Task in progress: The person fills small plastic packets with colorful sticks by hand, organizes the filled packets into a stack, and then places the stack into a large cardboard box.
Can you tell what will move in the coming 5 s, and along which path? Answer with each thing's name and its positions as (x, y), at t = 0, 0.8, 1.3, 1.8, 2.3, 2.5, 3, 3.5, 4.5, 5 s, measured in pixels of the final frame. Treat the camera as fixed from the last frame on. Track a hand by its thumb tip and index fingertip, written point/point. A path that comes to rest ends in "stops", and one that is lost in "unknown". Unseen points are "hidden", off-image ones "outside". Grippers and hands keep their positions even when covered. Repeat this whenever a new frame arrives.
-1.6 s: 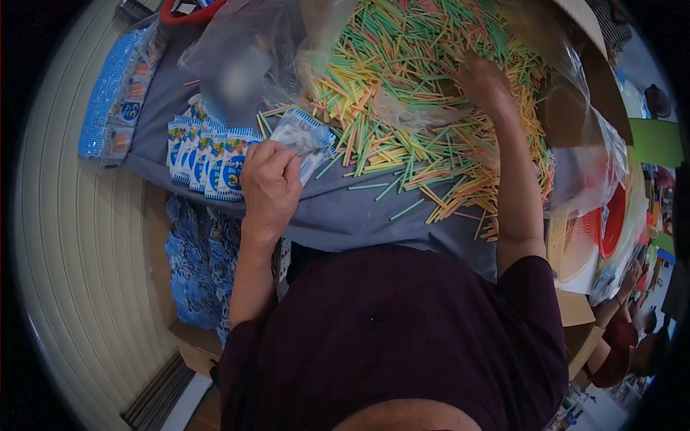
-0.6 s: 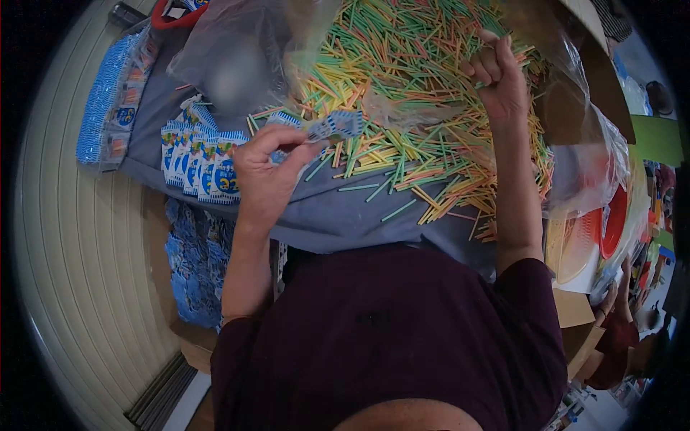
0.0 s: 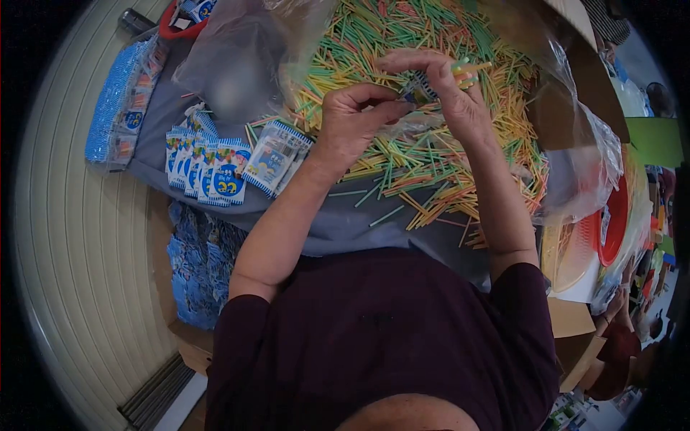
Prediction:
blue and white plastic packet: (416, 92) (353, 115) (223, 164) (227, 172) stops
blue and white plastic packet: (276, 156) (276, 156) (276, 156) (282, 146) (281, 143) (282, 143) (277, 140) (279, 145) (306, 139) (412, 90)
bunch of colorful sticks: hidden hidden hidden hidden hidden hidden hidden hidden (446, 63) (503, 55)
left hand: (404, 109)/(403, 99) (355, 133)/(348, 110) (227, 172)/(202, 155) (303, 162)/(295, 151) (290, 156)/(287, 146) (288, 158)/(287, 144) (281, 158)/(284, 146) (278, 166)/(281, 156) (286, 154)/(282, 150) (402, 107)/(396, 98)
right hand: (438, 65)/(391, 65) (373, 125)/(360, 104) (403, 126)/(397, 116) (426, 84)/(440, 77) (443, 87)/(443, 73) (442, 92)/(440, 79) (449, 99)/(444, 93) (447, 79)/(436, 66) (428, 40)/(412, 41) (470, 31)/(437, 28)

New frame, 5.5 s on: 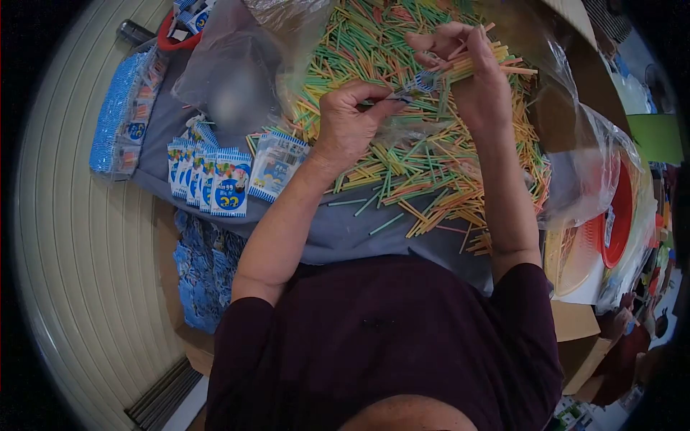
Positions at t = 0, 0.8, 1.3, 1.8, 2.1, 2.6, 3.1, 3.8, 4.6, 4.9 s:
blue and white plastic packet: (416, 87) (418, 59) (403, 66) (364, 139) (355, 156) (341, 158) (339, 156) (329, 169) (289, 186) (239, 187)
bunch of colorful sticks: (472, 62) (444, 45) hidden hidden hidden hidden hidden hidden hidden hidden
few yellow and green sticks: hidden hidden hidden hidden hidden (443, 91) (351, 145) (330, 181) hidden hidden
left hand: (400, 108)/(393, 99) (407, 81)/(403, 73) (402, 85)/(402, 75) (363, 144)/(361, 124) (331, 160)/(339, 143) (313, 174)/(324, 149) (318, 172)/(326, 152) (320, 177)/(315, 160) (296, 194)/(282, 179) (234, 203)/(223, 190)
right hand: (479, 30)/(438, 29) (430, 16)/(396, 25) (401, 40)/(369, 13) (381, 130)/(378, 121) (449, 100)/(445, 94) (449, 93)/(434, 74) (368, 145)/(358, 144) (349, 198)/(332, 200) (294, 192)/(270, 162) (268, 204)/(250, 182)

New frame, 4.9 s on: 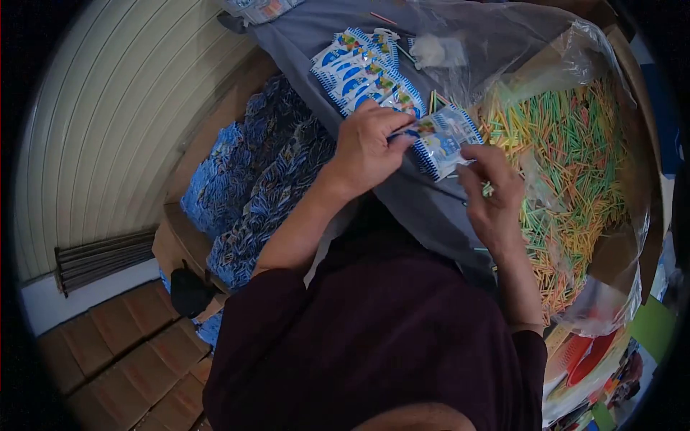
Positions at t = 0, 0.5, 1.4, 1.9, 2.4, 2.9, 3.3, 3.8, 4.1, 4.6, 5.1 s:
blue and white plastic packet: (440, 135) (389, 113) (391, 112) (391, 113) (392, 111) (392, 114) (389, 112) (376, 119) (397, 114) (424, 81) (417, 70)
stack of filled blue and white packets: (364, 80) (366, 84) (368, 85) (373, 86) (372, 87) (367, 88) (365, 95) (341, 112) (344, 124) (382, 85) (380, 83)
left hand: (410, 140)/(413, 120) (351, 58)/(332, 29) (368, 67)/(363, 38) (370, 73)/(357, 42) (369, 74)/(361, 42) (372, 72)/(369, 37) (370, 95)/(369, 80) (342, 127)/(328, 88) (342, 132)/(319, 87) (360, 103)/(347, 34) (364, 96)/(352, 53)
right hand: (458, 172)/(467, 143) (386, 145)/(392, 127) (382, 141)/(389, 128) (391, 145)/(389, 129) (392, 144)/(390, 128) (386, 137)/(396, 127) (384, 134)/(395, 124) (378, 136)/(393, 88) (375, 130)/(376, 95) (401, 111)/(390, 49) (385, 108)/(378, 56)

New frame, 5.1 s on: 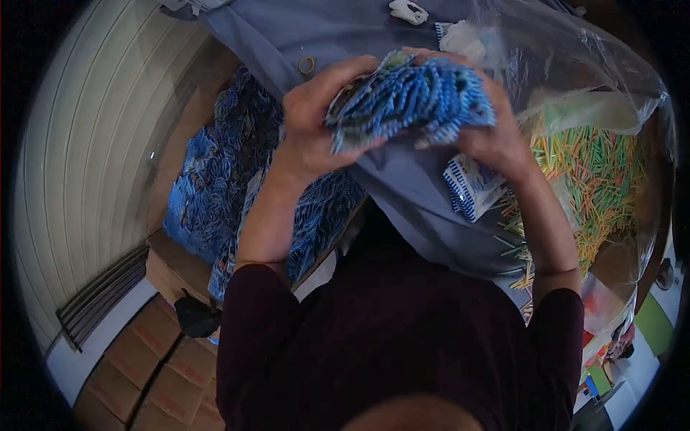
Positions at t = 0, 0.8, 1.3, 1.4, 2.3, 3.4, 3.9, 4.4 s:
stack of filled blue and white packets: (410, 99) (446, 90) (345, 151) (234, 209) (227, 250) hidden hidden hidden
left hand: (394, 129)/(380, 65) (412, 120)/(402, 67) (315, 199)/(291, 169) (245, 224)/(213, 205) (239, 251)/(229, 239) (238, 223)/(216, 208) (451, 27)/(447, 13) (412, 13)/(401, 7)
right hand: (424, 147)/(418, 69) (429, 115)/(429, 91) (356, 166)/(345, 115) (305, 207)/(261, 163) (361, 204)/(336, 194) (485, 262)/(488, 251) (514, 271)/(521, 260) (530, 254)/(539, 239)

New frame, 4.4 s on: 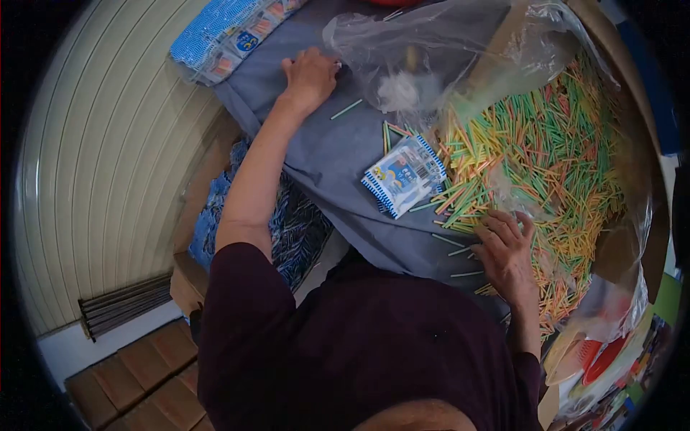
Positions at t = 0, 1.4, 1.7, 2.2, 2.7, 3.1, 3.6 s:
left hand: (334, 67)/(330, 64) (389, 85)/(389, 82) (381, 88)/(382, 77) (363, 118)/(363, 107) (362, 120)/(353, 110) (376, 75)/(378, 66) (371, 86)/(371, 65)
right hand: (478, 249)/(479, 229) (465, 240)/(464, 223) (475, 241)/(474, 225) (558, 240)/(564, 227) (518, 167)/(520, 153) (514, 184)/(512, 171) (517, 184)/(517, 174)

